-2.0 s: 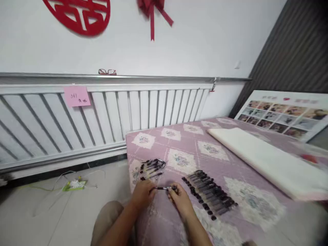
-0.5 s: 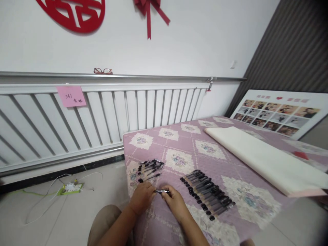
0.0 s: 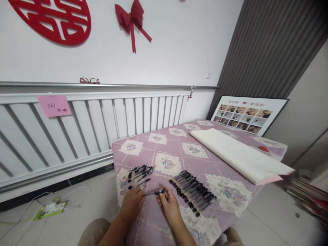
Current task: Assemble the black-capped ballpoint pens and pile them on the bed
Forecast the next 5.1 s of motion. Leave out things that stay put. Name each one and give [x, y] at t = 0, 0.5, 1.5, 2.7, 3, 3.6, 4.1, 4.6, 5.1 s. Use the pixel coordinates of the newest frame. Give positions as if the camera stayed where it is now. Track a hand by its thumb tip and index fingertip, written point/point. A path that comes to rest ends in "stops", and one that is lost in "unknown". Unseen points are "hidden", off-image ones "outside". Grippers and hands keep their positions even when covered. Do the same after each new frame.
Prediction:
clear ballpoint pen with black grip: [153, 193] [158, 186] [179, 179] [176, 175] stops
clear ballpoint pen with black grip: [139, 184] [139, 184] [139, 184] [141, 184] [137, 182] [140, 183] [149, 199] stops
black pen cap: [160, 191] [165, 183] [184, 173] [181, 171] stops
left hand: [143, 196]/[145, 197] [151, 192]/[153, 194] [182, 185]/[181, 186] [137, 187]/[139, 186] [135, 186]/[137, 183] [137, 188]/[140, 182] [147, 198]/[152, 195] stops
right hand: [160, 191]/[160, 186] [166, 209]/[162, 210] [168, 208]/[163, 204] [162, 202]/[159, 200] [150, 186]/[147, 184] [149, 183]/[147, 183] [161, 190]/[162, 190] [159, 194]/[160, 194] [156, 197]/[156, 196]

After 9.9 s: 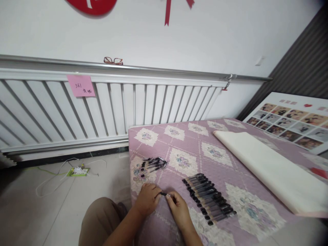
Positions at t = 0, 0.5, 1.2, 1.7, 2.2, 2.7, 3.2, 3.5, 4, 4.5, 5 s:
clear ballpoint pen with black grip: [161, 193] [161, 193] [161, 193] [161, 193] [160, 192] [161, 189] [154, 163] [155, 163] [167, 192] [171, 199] [171, 200]
black pen cap: hidden hidden hidden hidden hidden hidden hidden [165, 164] [175, 191] [180, 202] [187, 203]
left hand: [160, 194]/[162, 193] [160, 195]/[162, 193] [160, 195]/[163, 193] [160, 194]/[162, 193] [159, 192]/[162, 193] [159, 191]/[162, 189] [165, 167]/[164, 166] [166, 170]/[165, 168] [170, 194]/[172, 195] [171, 203]/[173, 198] [167, 202]/[171, 200]
right hand: [167, 195]/[167, 196] [168, 195]/[167, 198] [167, 193]/[167, 199] [167, 194]/[166, 193] [168, 193]/[167, 194] [177, 204]/[174, 204] [179, 204]/[176, 204] [180, 204]/[176, 204] [182, 202]/[182, 193] [185, 202]/[183, 195] [193, 201]/[190, 196]

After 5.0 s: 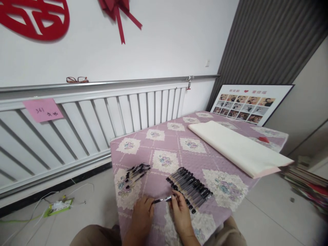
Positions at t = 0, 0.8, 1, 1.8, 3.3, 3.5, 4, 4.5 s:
clear ballpoint pen with black grip: [155, 202] [154, 202] [155, 203] [157, 202] [173, 177] [177, 174] stops
black pen cap: [169, 198] [161, 201] [159, 202] [164, 200] [179, 171] [181, 171] stops
left hand: [151, 204]/[156, 201] [151, 205]/[155, 202] [151, 206]/[156, 203] [150, 206]/[154, 205] [171, 181]/[173, 181] [177, 178]/[178, 178] [157, 173]/[158, 169] [138, 183]/[139, 173]
right hand: [172, 195]/[171, 190] [164, 199]/[163, 194] [162, 202]/[161, 198] [166, 198]/[164, 194] [169, 208]/[164, 208] [170, 209]/[164, 207] [168, 205]/[164, 204] [167, 203]/[163, 202]

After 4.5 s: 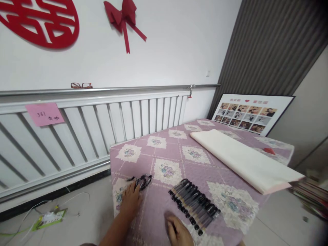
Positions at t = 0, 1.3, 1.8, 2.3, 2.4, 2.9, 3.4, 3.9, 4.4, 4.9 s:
clear ballpoint pen with black grip: [136, 184] [134, 178] [133, 174] [133, 175] [133, 176] [140, 185] [142, 191] stops
left hand: [138, 196]/[139, 184] [136, 181]/[138, 179] [133, 177]/[135, 174] [133, 178]/[135, 174] [133, 178]/[135, 175] [139, 185]/[143, 184] [141, 191]/[144, 191] [141, 193]/[144, 194] stops
right hand: [170, 222]/[166, 221] [161, 208]/[160, 204] [147, 182]/[145, 182] [146, 185]/[144, 183] [146, 185]/[144, 185] [150, 188]/[151, 190] [152, 191]/[153, 190] [148, 192]/[149, 192] [147, 193]/[148, 193] [146, 193]/[147, 193]

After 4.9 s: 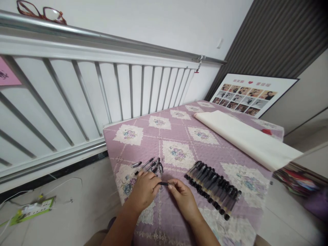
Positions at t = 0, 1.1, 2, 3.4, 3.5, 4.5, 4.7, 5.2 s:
clear ballpoint pen with black grip: [160, 183] [160, 183] [160, 182] [160, 182] [160, 181] [150, 172] [152, 172] [155, 173]
left hand: [159, 183]/[162, 184] [158, 183]/[161, 183] [158, 183]/[161, 183] [158, 182]/[161, 181] [157, 181]/[160, 181] [148, 172]/[151, 168] [150, 173]/[153, 171] [151, 175]/[155, 173]
right hand: [168, 184]/[167, 183] [167, 183]/[166, 181] [168, 184]/[167, 181] [168, 182]/[166, 184] [170, 181]/[169, 185] [170, 182]/[168, 171] [171, 182]/[168, 174] [169, 180]/[170, 171]

